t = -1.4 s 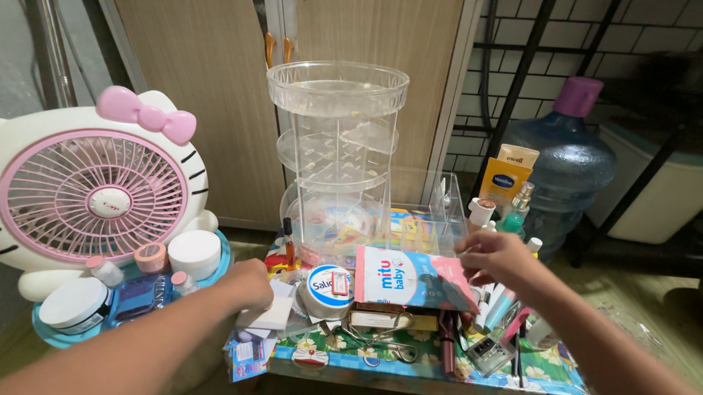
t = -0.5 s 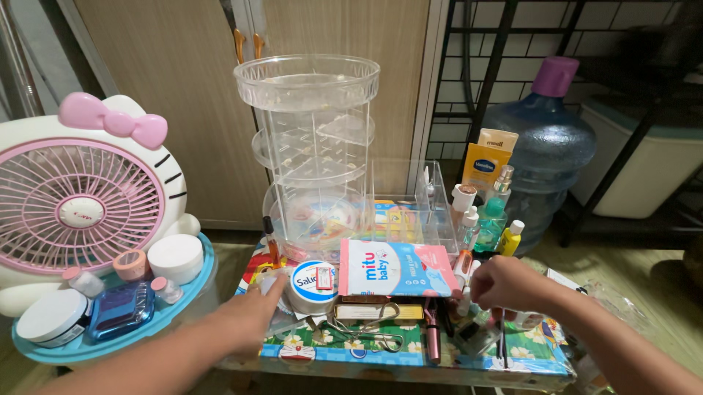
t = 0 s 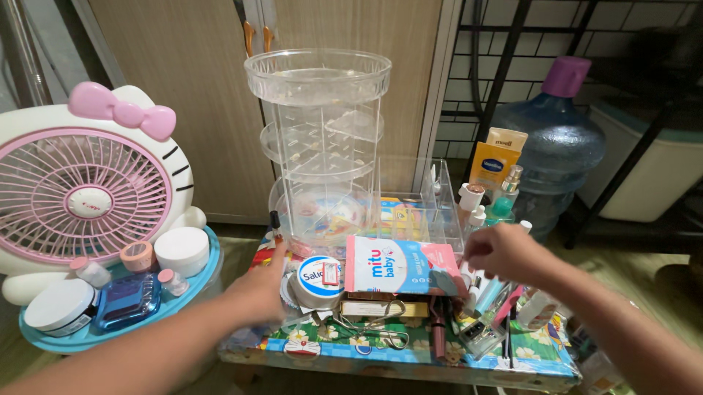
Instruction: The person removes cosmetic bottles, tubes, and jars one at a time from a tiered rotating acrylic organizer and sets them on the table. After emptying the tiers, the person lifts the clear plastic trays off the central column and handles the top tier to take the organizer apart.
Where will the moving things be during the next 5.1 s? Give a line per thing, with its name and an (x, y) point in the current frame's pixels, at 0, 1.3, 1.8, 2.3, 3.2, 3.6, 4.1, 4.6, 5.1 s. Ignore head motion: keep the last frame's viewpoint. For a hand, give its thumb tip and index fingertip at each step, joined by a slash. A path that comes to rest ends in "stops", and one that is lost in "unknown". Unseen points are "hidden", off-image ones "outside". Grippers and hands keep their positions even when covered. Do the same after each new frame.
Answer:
black tweezers: hidden hidden (467, 241) (417, 243) (400, 239) (413, 230) (413, 212) (410, 80) (408, 66)
left hand: (276, 317)/(278, 243) (283, 273)/(293, 261) (276, 294)/(278, 281) (348, 257)/(347, 245) (308, 209)/(304, 194) (284, 157)/(273, 146) (312, 151)/(304, 153) (323, 120)/(316, 101) (368, 135)/(359, 99)
right hand: (469, 263)/(468, 260) (441, 321)/(461, 316) (499, 237)/(497, 249) (442, 251)/(440, 262) (406, 244)/(399, 245) (421, 233)/(413, 236) (422, 216)/(414, 217) (415, 84)/(408, 81) (415, 67)/(411, 64)

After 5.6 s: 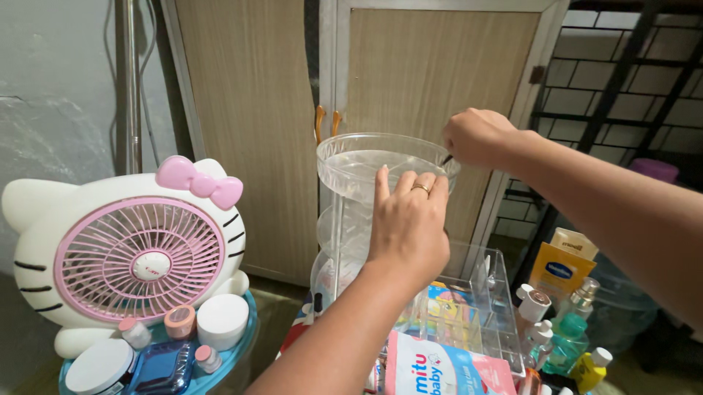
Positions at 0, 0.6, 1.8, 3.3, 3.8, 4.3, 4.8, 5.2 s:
black tweezers: (449, 157) (449, 162) (450, 149) (467, 337) (451, 342) (414, 329) (396, 340) (448, 267)
left hand: (429, 218)/(439, 184) (432, 218)/(442, 184) (422, 221)/(433, 186) (447, 333)/(449, 329) (423, 333)/(424, 327) (246, 292)/(250, 290) (212, 298)/(214, 297) (268, 219)/(269, 206)
right hand: (455, 146)/(455, 153) (454, 151)/(451, 157) (454, 147)/(447, 146) (478, 338)/(472, 339) (464, 347)/(457, 343) (425, 335)/(420, 330) (406, 346)/(404, 343) (460, 273)/(452, 272)

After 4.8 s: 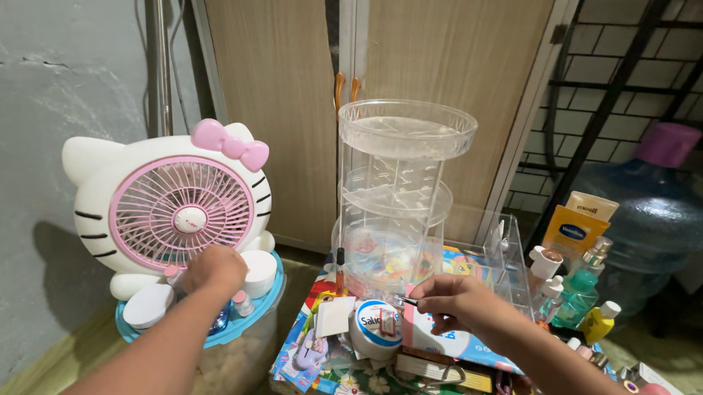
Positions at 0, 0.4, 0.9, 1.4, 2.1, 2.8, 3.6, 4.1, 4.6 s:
black tweezers: (411, 301) (462, 233) (463, 123) (447, 133) (445, 134) (428, 139) (424, 147) (425, 145) (441, 141)
left hand: (238, 263)/(239, 263) (289, 186)/(290, 174) (403, 182)/(410, 135) (419, 178)/(431, 147) (408, 177)/(415, 148) (391, 164)/(379, 148) (402, 183)/(386, 149) (405, 185)/(391, 143) (410, 177)/(400, 148)
right hand: (420, 305)/(418, 303) (474, 238)/(466, 238) (472, 127)/(464, 120) (452, 136)/(440, 138) (448, 143)/(434, 145) (431, 135)/(432, 139) (424, 144)/(428, 149) (428, 143)/(429, 147) (442, 146)/(437, 148)

